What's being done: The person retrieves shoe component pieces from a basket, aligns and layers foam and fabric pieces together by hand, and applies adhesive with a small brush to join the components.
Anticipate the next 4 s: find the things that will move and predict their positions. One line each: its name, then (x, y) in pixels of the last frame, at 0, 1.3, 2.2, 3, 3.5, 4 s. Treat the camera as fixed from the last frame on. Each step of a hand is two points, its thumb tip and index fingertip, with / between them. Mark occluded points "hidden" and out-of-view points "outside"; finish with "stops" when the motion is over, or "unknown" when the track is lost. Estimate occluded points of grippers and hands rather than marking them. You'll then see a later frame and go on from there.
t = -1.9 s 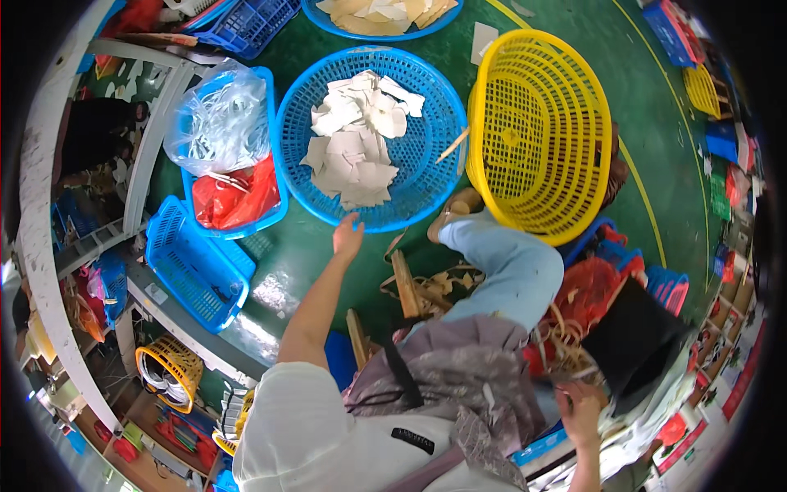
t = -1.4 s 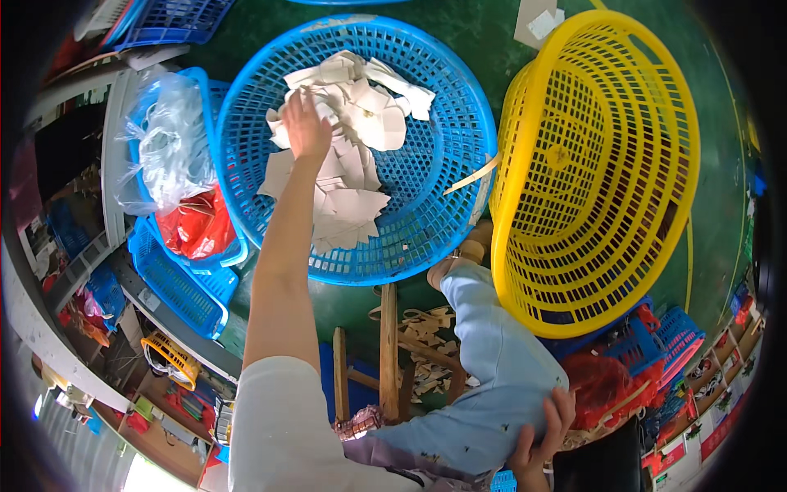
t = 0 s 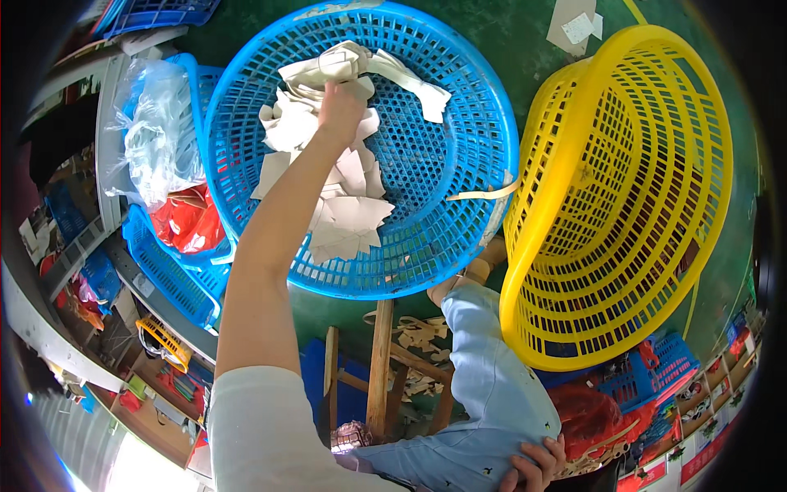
bunch of beige fabric pieces: (344, 68) outside outside outside hidden hidden
left hand: (338, 125)/(345, 107) outside outside outside outside outside
right hand: (513, 469)/(515, 457) outside outside outside outside outside

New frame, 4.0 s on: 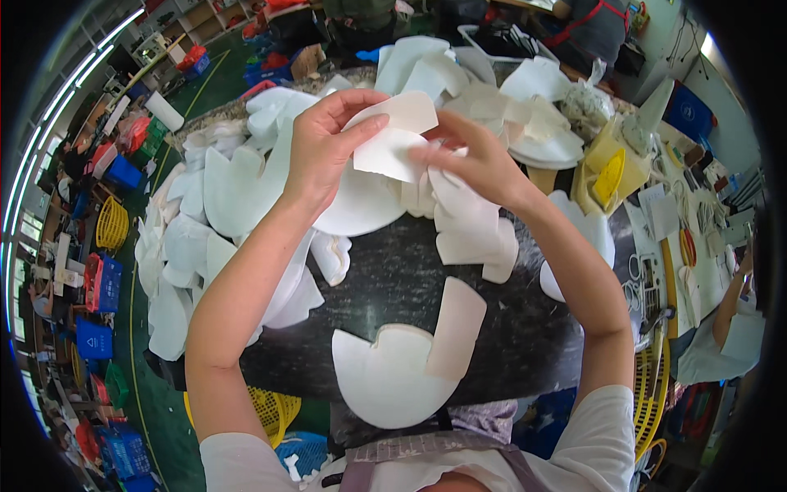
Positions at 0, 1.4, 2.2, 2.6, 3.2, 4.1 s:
rounded beige fabric patch: (391, 156) (402, 343) (409, 346) stops
curved beige fabric patch: (396, 113) (381, 254) stops
left hand: (382, 124)/(380, 101) (379, 341)/(381, 313) (372, 310)/(383, 295) (384, 142)/(391, 116) (420, 226)/(433, 199) (431, 240)/(451, 227)
right hand: (430, 140)/(435, 114) (433, 353)/(429, 342) (452, 246)/(441, 227) (418, 145)/(421, 141) (581, 383)/(579, 381) (496, 189)/(500, 173)

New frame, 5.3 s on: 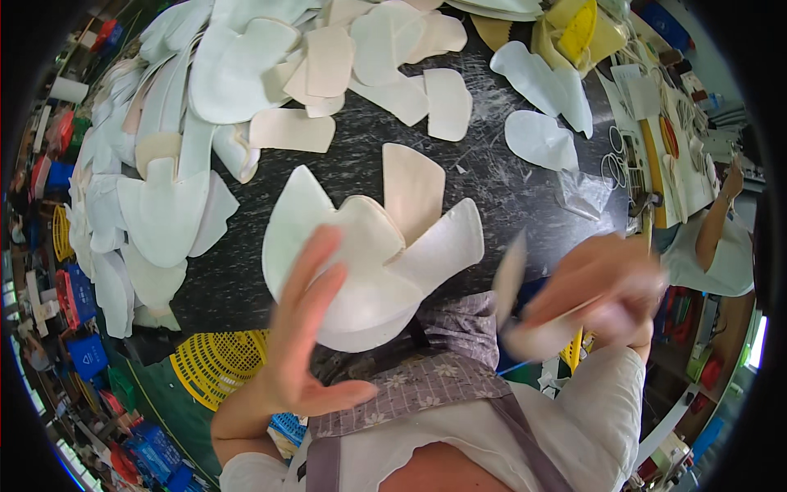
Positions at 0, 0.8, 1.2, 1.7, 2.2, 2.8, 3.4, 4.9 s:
white shoe upper: (357, 271) (344, 243) (335, 243) (347, 282) (360, 303) (329, 312) stops
long beige fabric strip: (523, 307) (441, 247) (453, 227) (437, 241) (424, 237) stops
rounded beige fabric patch: hidden hidden hidden hidden (332, 55) (341, 66) (360, 284) (333, 241)
white shoe upper: (240, 71) (240, 71) (240, 71) (240, 71) (240, 71) (240, 71) (240, 71) (209, 66)
left hand: (384, 369)/(358, 266) (398, 275)/(406, 230) (397, 282)/(410, 227) (353, 280)/(380, 264) (346, 280)/(374, 259) (309, 103)/(303, 73) (331, 295)/(322, 271) (179, 121)/(197, 93)
right hand: (582, 294)/(552, 278) (461, 220)/(472, 198) (450, 287)/(434, 267) (439, 295)/(399, 273) (456, 162)/(453, 138) (441, 106)/(425, 47) (396, 301)/(377, 268) (357, 82)/(320, 62)

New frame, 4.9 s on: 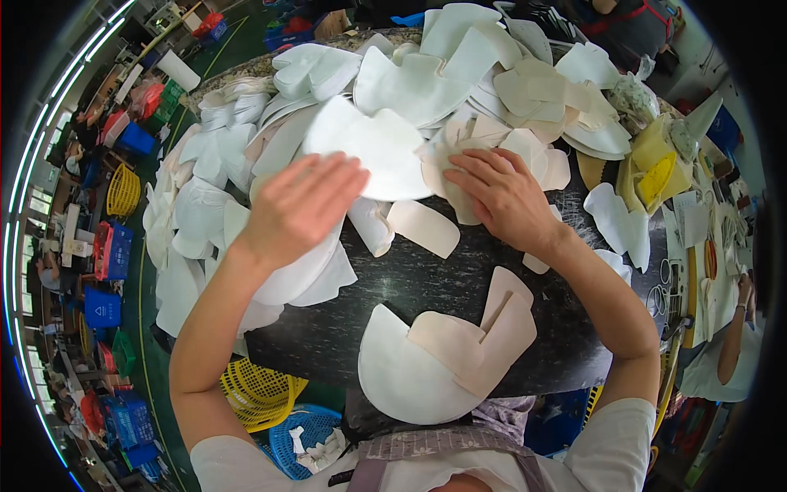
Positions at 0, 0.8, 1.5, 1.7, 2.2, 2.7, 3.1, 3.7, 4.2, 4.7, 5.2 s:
white shoe upper: (366, 148) (359, 267) (373, 267) (378, 264) (364, 279) (358, 287) (353, 305) (369, 288) (328, 288) (359, 390) (418, 355)
left hand: (328, 189)/(354, 172) (341, 321)/(337, 303) (328, 323)/(338, 315) (335, 314)/(337, 305) (348, 243)/(346, 235) (348, 239)/(348, 236) (341, 260)/(341, 253) (339, 345)/(336, 343) (310, 305)/(307, 280) (274, 422)/(273, 424) (476, 251)/(521, 210)
right hand: (475, 197)/(451, 172) (386, 304)/(364, 290) (389, 337)/(383, 329) (385, 337)/(365, 329) (376, 340)/(373, 334) (374, 294)/(367, 287) (376, 308)/(376, 312) (404, 352)/(361, 318) (357, 332)/(326, 289) (395, 240)/(381, 220) (548, 183)/(549, 161)

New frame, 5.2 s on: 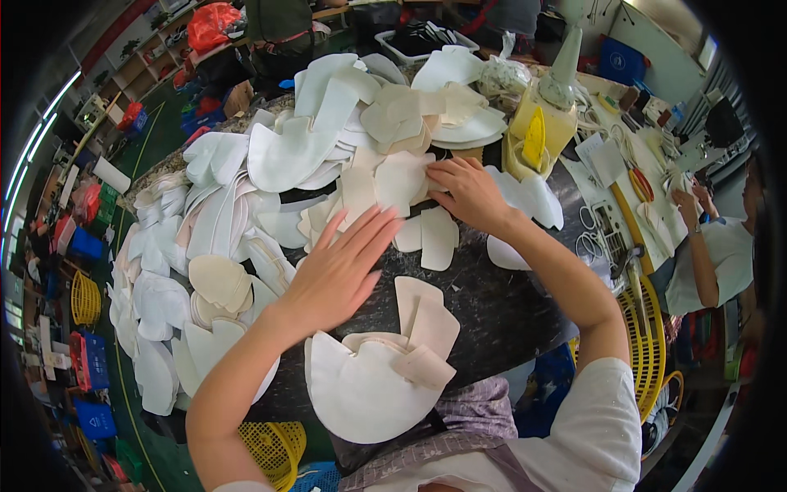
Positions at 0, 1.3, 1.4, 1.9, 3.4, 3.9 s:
white shoe upper: (366, 391) (366, 391) (366, 391) (351, 376) (348, 393) (363, 395)
long beige fabric strip: hidden (396, 416) (396, 416) (435, 356) (430, 355) (422, 356)
rounded beige fabric patch: (438, 239) (438, 239) (438, 239) (438, 239) (438, 239) (433, 259)
left hand: (373, 274)/(397, 227) (394, 430)/(402, 406) (392, 431)/(402, 407) (408, 392)/(418, 366) (375, 429)/(392, 400) (365, 392)/(356, 340)
right hand: (433, 191)/(428, 172) (452, 383)/(449, 346) (457, 391)/(451, 353) (451, 333)/(447, 302) (452, 401)/(420, 390) (437, 279)/(422, 252)

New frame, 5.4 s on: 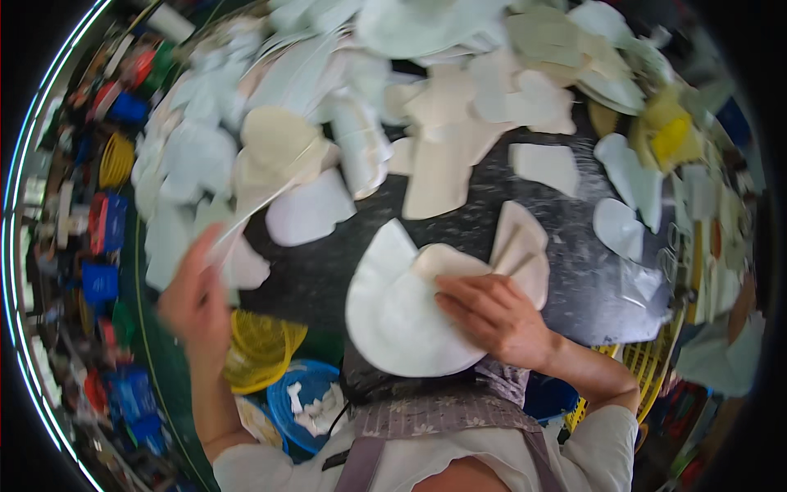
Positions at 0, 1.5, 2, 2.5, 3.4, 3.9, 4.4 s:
white shoe upper: (252, 212) (418, 313) (418, 313) (418, 313) (418, 313) (405, 289) (402, 286)
long beige fabric strip: hidden (474, 100) (486, 105) (498, 177) (499, 333) (501, 309) (505, 302)
curved beige fabric patch: hidden hidden hidden (525, 169) (524, 210) stops
cream fabric patch: hidden (491, 76) (548, 62) (544, 97) (544, 97) (544, 97) hidden
left hand: (210, 281)/(210, 244) (460, 158)/(471, 147) (477, 116)/(490, 104) (473, 177)/(486, 175) (455, 342)/(479, 325) (447, 332)/(480, 307) (446, 326)/(481, 297)
right hand: (469, 326)/(440, 296) (534, 78)/(530, 76) (573, 64)/(568, 47) (520, 176)/(508, 143) (523, 307)/(518, 283) (522, 277)/(541, 252) (521, 263)/(537, 251)

